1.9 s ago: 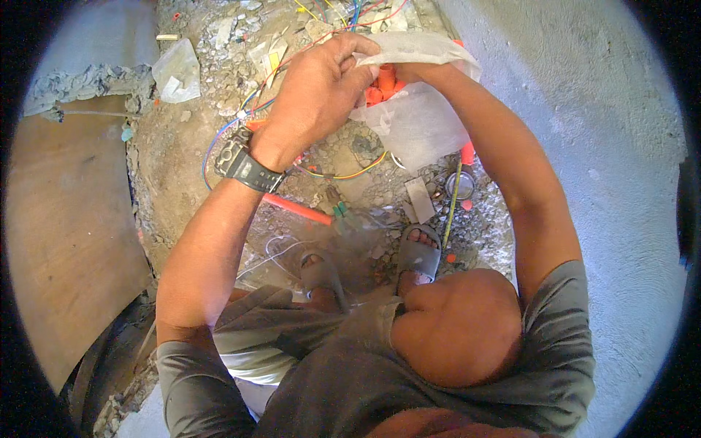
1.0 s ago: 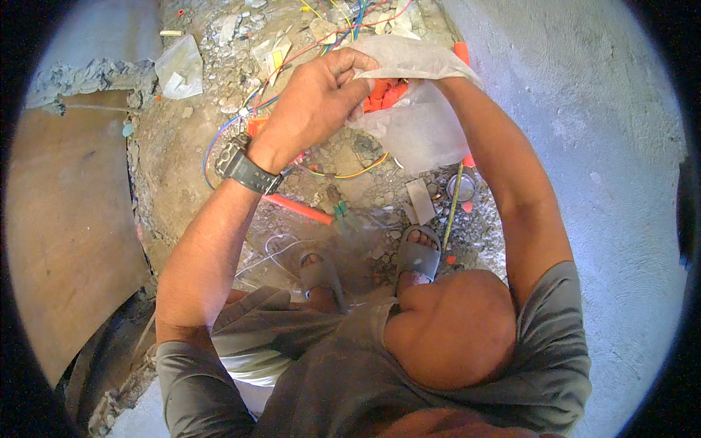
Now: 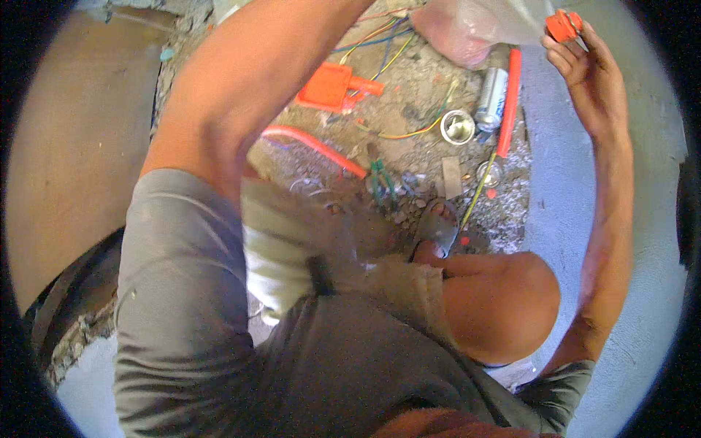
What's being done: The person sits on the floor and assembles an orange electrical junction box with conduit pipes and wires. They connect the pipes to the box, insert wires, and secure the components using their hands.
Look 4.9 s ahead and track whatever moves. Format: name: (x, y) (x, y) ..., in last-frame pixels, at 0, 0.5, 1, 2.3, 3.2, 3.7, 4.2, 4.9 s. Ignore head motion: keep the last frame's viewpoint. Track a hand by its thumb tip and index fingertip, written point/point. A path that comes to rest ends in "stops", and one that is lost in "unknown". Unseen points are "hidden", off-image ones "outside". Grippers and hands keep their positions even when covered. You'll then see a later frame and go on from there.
translucent plastic bag of orange fittings: (473, 26) (452, 32) stops
small orange conduit connector: (563, 25) (297, 2) (247, 32) (334, 43) (412, 133) (410, 167) stops
curved orange conduit pipe: (307, 139) (307, 139) (307, 139) (307, 139) (307, 139) (307, 139) (294, 138) (221, 119)
left hand: outside outside outside (350, 10)/outside (241, 117)/(246, 105) (334, 164)/(344, 152) (335, 160)/(346, 153) outside
right hand: (582, 27)/(554, 16) outside outside outside/(371, 16) (422, 135)/(419, 130) (415, 168)/(419, 159) (412, 172)/(416, 163) (406, 166)/(414, 158)

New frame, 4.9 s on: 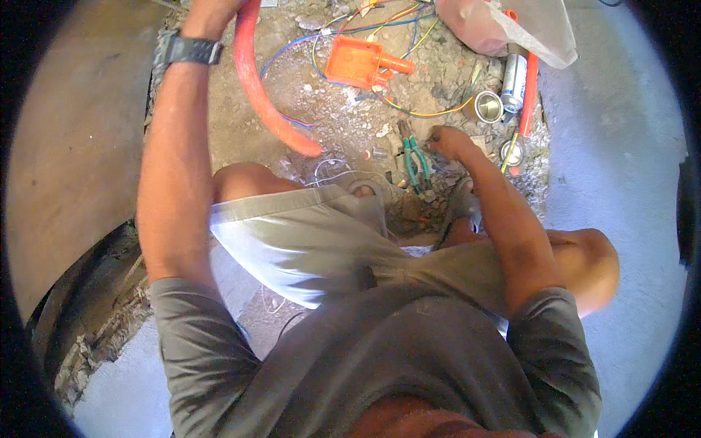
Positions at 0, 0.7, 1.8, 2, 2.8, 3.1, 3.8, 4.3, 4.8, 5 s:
curved orange conduit pipe: (252, 88) (407, 150) (484, 128) (483, 128) (490, 109) (490, 106) (483, 102) (469, 94) (516, 38) (517, 35)
orange electrical junction box: (354, 62) (354, 62) (354, 62) (354, 62) (354, 62) (351, 64) (347, 58) (338, 48) outside outside
left hand: outside (356, 72)/(365, 83) (389, 90)/(399, 92) (395, 88)/(404, 91) (379, 89)/(389, 92) (374, 81)/(380, 84) (351, 71)/(374, 75) (355, 62)/(374, 57) outside outside
right hand: (430, 146)/(437, 138) (428, 120)/(439, 121) (447, 129)/(455, 123) (446, 129)/(453, 117) (449, 103)/(453, 94) (451, 98)/(455, 91) (446, 91)/(448, 83) (437, 77)/(437, 65) (477, 26)/(468, 5) (467, 22)/outside

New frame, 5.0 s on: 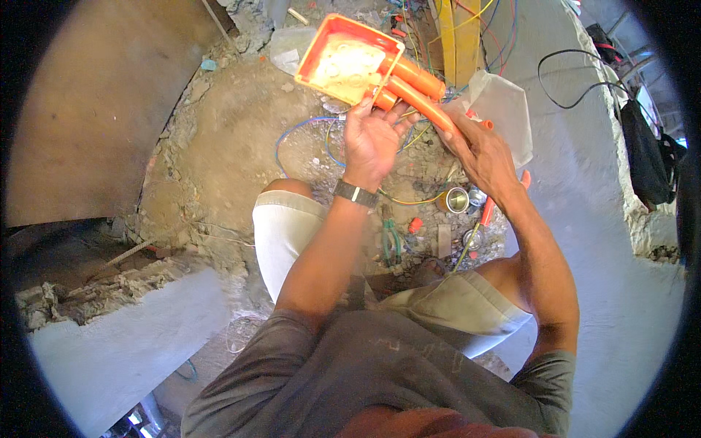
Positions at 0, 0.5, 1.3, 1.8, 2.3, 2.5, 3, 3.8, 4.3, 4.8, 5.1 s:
curved orange conduit pipe: (476, 148) (480, 143) (485, 142) (485, 136) (482, 137) (482, 138) (475, 140) (477, 143) (478, 145) (476, 142) (474, 140)
orange electrical junction box: (348, 62) (341, 60) (352, 77) (349, 78) (353, 87) (354, 87) (351, 86) (367, 91) stops
left hand: (364, 98)/(383, 81) (359, 110)/(382, 77) (375, 127)/(386, 87) (371, 130)/(381, 87) (376, 140)/(381, 92) (375, 140)/(379, 93) (367, 138)/(375, 94) (383, 146)/(387, 98) (386, 146)/(388, 99) (384, 142)/(389, 101) (382, 139)/(389, 102)
right hand: (450, 136)/(449, 115) (464, 134)/(455, 107) (468, 136)/(468, 120) (466, 131)/(467, 124) (455, 133)/(477, 144) (453, 133)/(469, 138) (452, 137)/(454, 128) (452, 136)/(475, 155) (452, 136)/(477, 157) (451, 135)/(484, 159) (450, 133)/(483, 159)

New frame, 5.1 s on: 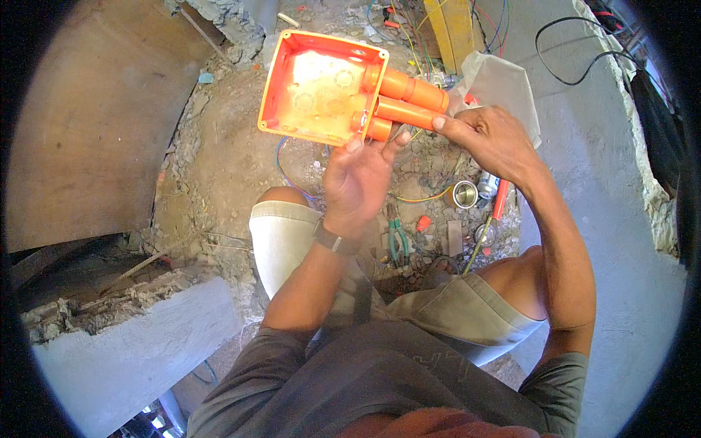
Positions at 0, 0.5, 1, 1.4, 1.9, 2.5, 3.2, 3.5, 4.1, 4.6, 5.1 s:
curved orange conduit pipe: (466, 129) (467, 130) (469, 132) (469, 130) (466, 129) (472, 115) (481, 157) (472, 155) (473, 147) (470, 142) (464, 141)
left hand: (354, 140)/(364, 98) (354, 140)/(363, 99) (355, 139)/(363, 100) (358, 140)/(363, 99) (356, 138)/(363, 98) (322, 128)/(348, 95) (335, 131)/(370, 99) (334, 129)/(366, 100) (334, 126)/(363, 98) (335, 126)/(362, 97) (359, 126)/(364, 98)
right hand: (436, 124)/(480, 150) (438, 125)/(481, 151) (440, 125)/(482, 150) (438, 126)/(481, 150) (438, 126)/(480, 148) (464, 105)/(464, 130) (480, 81)/(453, 107) (473, 84)/(447, 108) (472, 79)/(444, 100) (468, 78)/(445, 97) (461, 80)/(443, 100)

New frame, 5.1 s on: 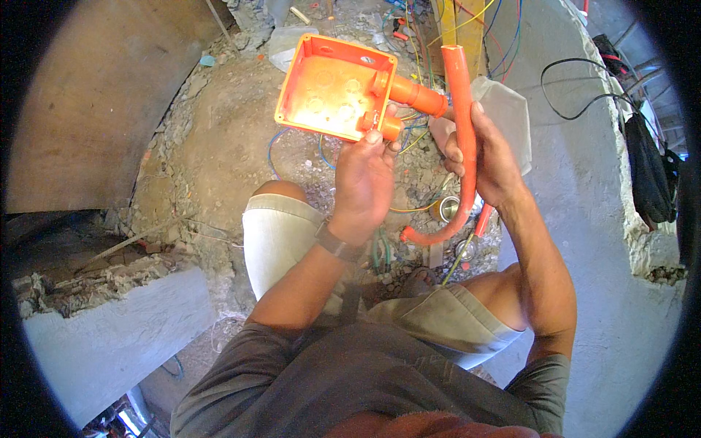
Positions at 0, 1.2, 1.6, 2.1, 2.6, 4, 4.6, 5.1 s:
curved orange conduit pipe: (468, 160) (488, 157) (490, 154) (495, 156) (483, 162) (471, 155) stops
orange electrical junction box: (335, 89) (350, 98) (358, 94) (358, 107) (335, 103) (345, 92) stops
left hand: (374, 132)/(379, 106) (322, 126)/(363, 112) (327, 129)/(365, 115) (332, 131)/(368, 118) (333, 127)/(365, 116) (369, 133)/(381, 115) stops
right hand: (474, 103)/(453, 119) (479, 122)/(464, 122) (466, 132)/(471, 136) (470, 135)/(471, 144) (465, 117)/(455, 129) (443, 139)/(448, 137) (447, 141)/(450, 142) (446, 140)/(449, 144)

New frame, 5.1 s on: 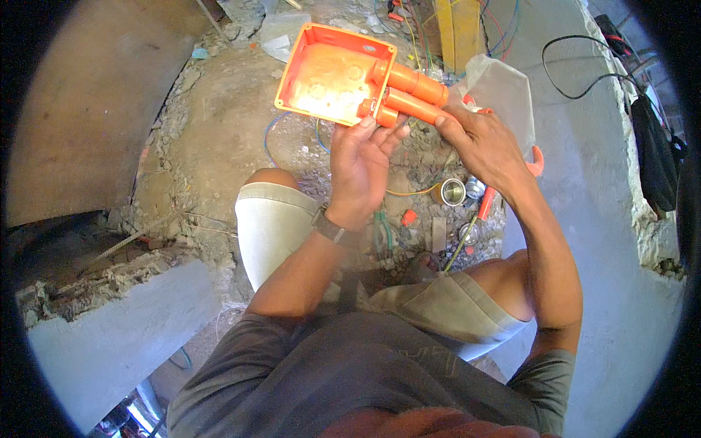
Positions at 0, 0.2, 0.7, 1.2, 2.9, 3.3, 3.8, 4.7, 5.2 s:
curved orange conduit pipe: (471, 135) (470, 132) (468, 130) (469, 132) (487, 124) (473, 87) (442, 85) (323, 98) (221, 93)
orange electrical junction box: (335, 76) (336, 75) (335, 76) (334, 76) (342, 129) (340, 143) stops
left hand: (364, 116)/(374, 96) (364, 116)/(374, 96) (364, 116)/(377, 96) (366, 117)/(376, 97) (353, 125)/(360, 127) (457, 65)/(461, 48) (447, 54)/(457, 52) (266, 16)/(307, 17) (212, 33)/(225, 29)
right hand: (443, 119)/(447, 124) (441, 118)/(446, 118) (441, 116)/(454, 130) (438, 116)/(455, 133) (480, 88)/(466, 119) (482, 53)/(453, 74) (463, 57)/(438, 56) (384, 94)/(381, 92) (404, 241)/(412, 240)

